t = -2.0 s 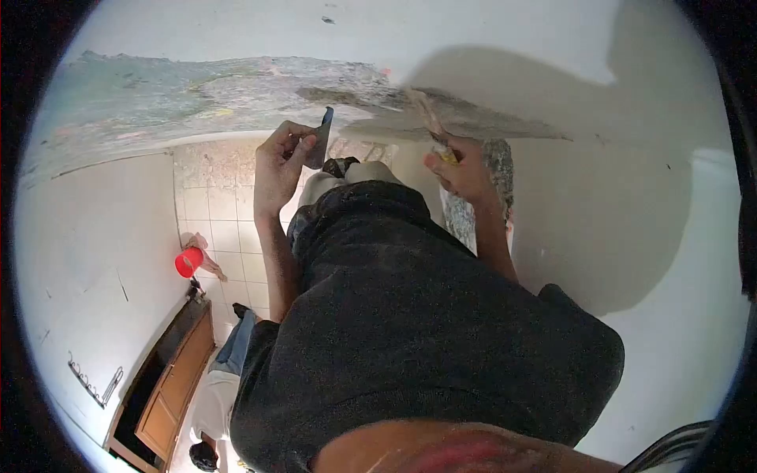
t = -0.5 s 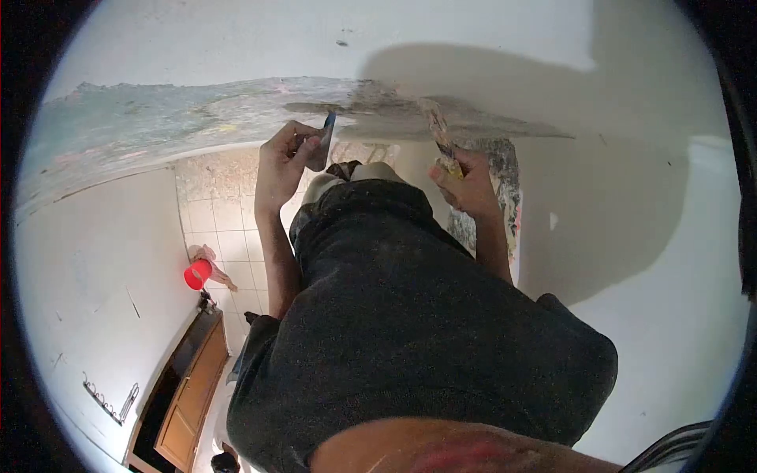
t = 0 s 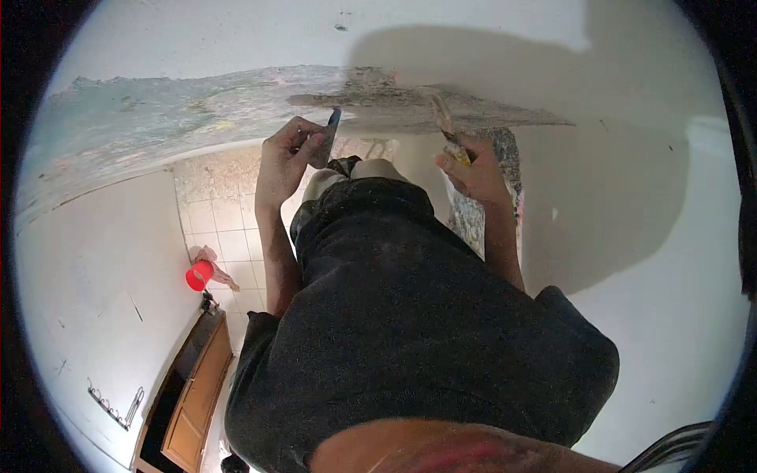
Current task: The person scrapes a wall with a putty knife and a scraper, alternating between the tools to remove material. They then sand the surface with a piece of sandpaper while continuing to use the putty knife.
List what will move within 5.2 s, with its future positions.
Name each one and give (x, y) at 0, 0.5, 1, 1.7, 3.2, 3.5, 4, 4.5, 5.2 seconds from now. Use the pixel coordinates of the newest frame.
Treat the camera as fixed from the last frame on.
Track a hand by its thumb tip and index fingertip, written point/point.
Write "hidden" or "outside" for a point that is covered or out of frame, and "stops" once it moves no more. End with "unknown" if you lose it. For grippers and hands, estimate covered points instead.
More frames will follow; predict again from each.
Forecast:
putty knife with yellow handle: (450, 131) (452, 136) (455, 130) (447, 129) (418, 126) (419, 134) (412, 124) (423, 126) (423, 128)
piece of blue-backed sandpaper: (326, 138) (324, 143) (323, 142) (322, 143) (331, 154) (334, 156) (319, 158) stops
left hand: (318, 133)/(318, 132) (317, 144)/(317, 144) (316, 137)/(319, 138) (315, 137)/(317, 137) (325, 146)/(326, 145) (329, 150)/(330, 150) (314, 154)/(316, 153) stops
right hand: (434, 154)/(444, 158) (434, 160)/(443, 161) (440, 156)/(442, 144) (432, 151)/(436, 142) (407, 148)/(409, 156) (405, 150)/(409, 159) (396, 150)/(395, 144) (405, 155)/(403, 152) (408, 153)/(410, 154)

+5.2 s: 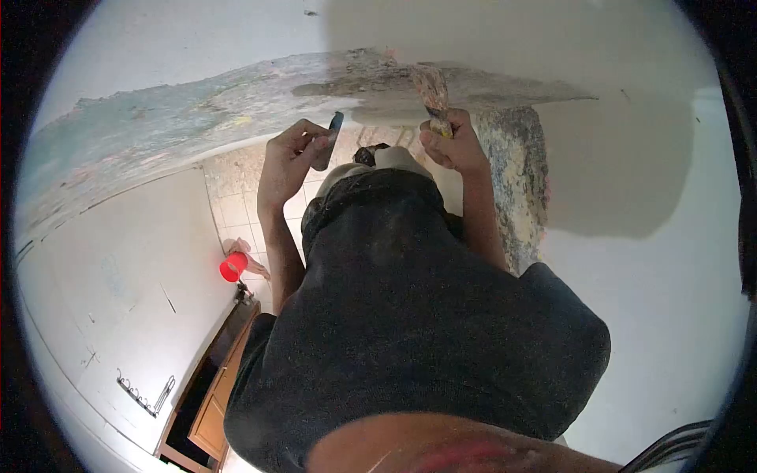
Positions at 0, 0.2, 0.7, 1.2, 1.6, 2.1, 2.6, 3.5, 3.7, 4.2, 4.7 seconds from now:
putty knife with yellow handle: (436, 108) (438, 109) (439, 111) (434, 109) (439, 112) (432, 110) (425, 106) (420, 110) stops
right hand: (423, 134)/(426, 136) (421, 137)/(428, 138) (424, 136)/(428, 137) (418, 133)/(422, 132) (420, 136)/(426, 137) (416, 129)/(423, 132) (410, 131)/(413, 129) (401, 130)/(409, 142) (399, 131)/(404, 139) (402, 134)/(410, 145) (405, 137)/(409, 147)

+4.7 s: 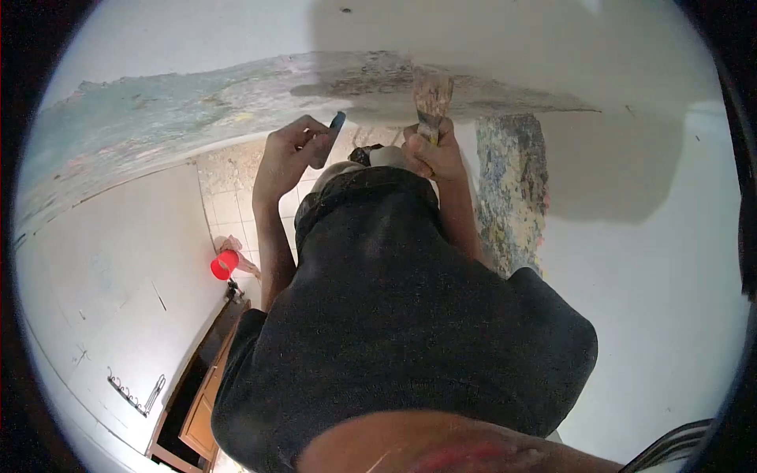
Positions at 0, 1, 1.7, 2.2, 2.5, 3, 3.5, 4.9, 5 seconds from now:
putty knife with yellow handle: (429, 118) (419, 113) (426, 108) (425, 109) (427, 108) (437, 112) (497, 105) (516, 142) (514, 132)
piece of blue-backed sandpaper: (330, 138) (332, 145) (329, 149) (327, 149) (325, 150) (329, 142) (381, 88) (183, 87) (280, 70)
left hand: (324, 136)/(325, 136) (328, 143)/(329, 142) (324, 151)/(326, 151) (325, 150)/(326, 150) (323, 152)/(326, 151) (324, 148)/(325, 148) (346, 75)/(374, 68) (221, 98)/(204, 100) (309, 85)/(267, 78)
right hand: (415, 141)/(418, 151) (402, 138)/(407, 155) (406, 130)/(404, 100) (408, 130)/(400, 82) (407, 128)/(397, 102) (417, 134)/(411, 105) (474, 134)/(480, 81) (483, 171)/(490, 144) (484, 165)/(497, 152)

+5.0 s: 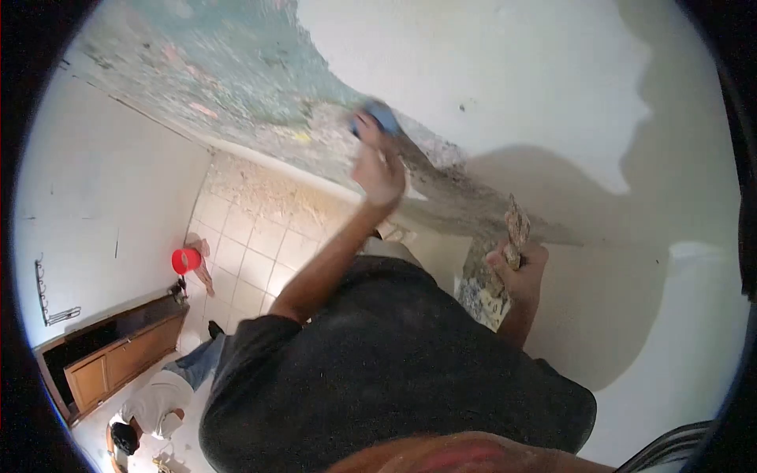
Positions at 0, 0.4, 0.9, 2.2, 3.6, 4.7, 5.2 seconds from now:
putty knife with yellow handle: (515, 239) (483, 230) (462, 191) (503, 206) (469, 218) stops
piece of blue-backed sandpaper: (375, 119) (398, 171) (397, 150) (348, 133) (407, 203) (397, 210) (396, 210)
left hand: (386, 143)/(364, 119) (388, 191)/(386, 173) (399, 165)/(396, 145) (355, 159)/(352, 159) (402, 199)/(396, 201) (393, 202)/(388, 202) (391, 206)/(387, 206)
right hand: (486, 257)/(496, 252) (466, 244)/(472, 229) (438, 210)/(451, 169) (471, 200)/(514, 169) (453, 227)/(450, 230) stops

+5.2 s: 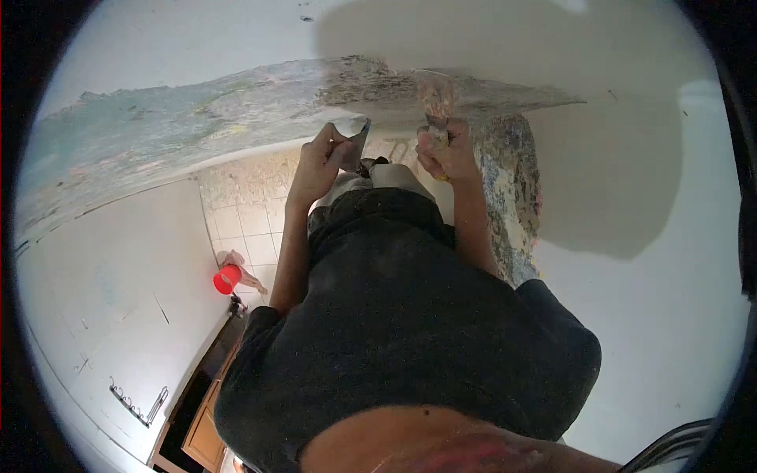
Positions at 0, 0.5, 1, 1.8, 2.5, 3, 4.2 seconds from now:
putty knife with yellow handle: (436, 122) (426, 124) (419, 120) (407, 120) (408, 120) (408, 123) (420, 127)
piece of blue-backed sandpaper: (354, 147) (348, 147) (341, 146) (324, 138) (328, 134) (331, 139) (338, 134)
left hand: (345, 146)/(342, 148) (337, 143)/(334, 146) (333, 143)/(329, 147) (314, 134)/(311, 136) (319, 127)/(316, 131) (323, 133)/(320, 136) (330, 128)/(327, 132)
right hand: (419, 134)/(424, 144) (407, 135)/(401, 137) (388, 131)/(405, 141) (373, 138)/(393, 141) (371, 142)/(393, 145) (370, 143)/(395, 148) (394, 142)/(410, 133)

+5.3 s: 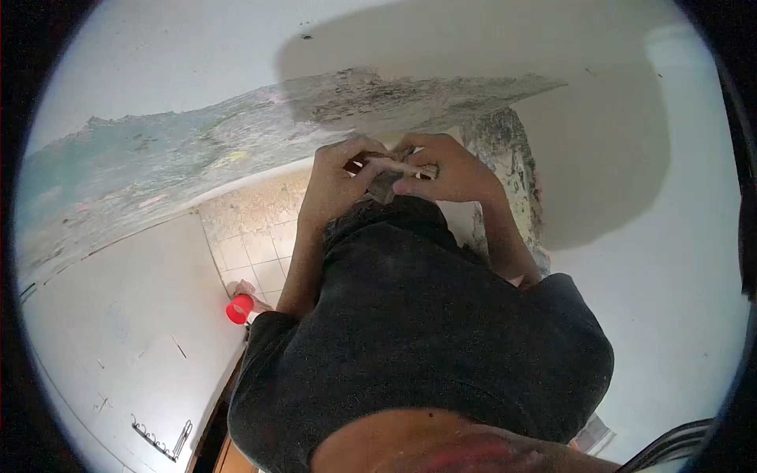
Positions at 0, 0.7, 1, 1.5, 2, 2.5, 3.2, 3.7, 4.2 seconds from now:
putty knife with yellow handle: (414, 167) (438, 167) (392, 187) (372, 122) (374, 126) stops
piece of blue-backed sandpaper: (383, 181) (376, 130) (437, 109) (510, 96) (540, 171) (531, 165) (531, 164) (530, 166) (523, 167)
left hand: (378, 160)/(382, 153) (421, 205)/(426, 186) (402, 205)/(406, 197) (378, 133)/(387, 125) (380, 133)/(388, 133) (379, 124)/(388, 144) (389, 122)/(393, 142) stops
right hand: (396, 178)/(407, 170) (385, 194)/(392, 154) (473, 220)/(454, 129) (507, 130)/(520, 113) (552, 136)/(558, 139) (539, 134)/(544, 148) (530, 130)/(547, 149) (532, 132)/(548, 151) (523, 134)/(540, 153)

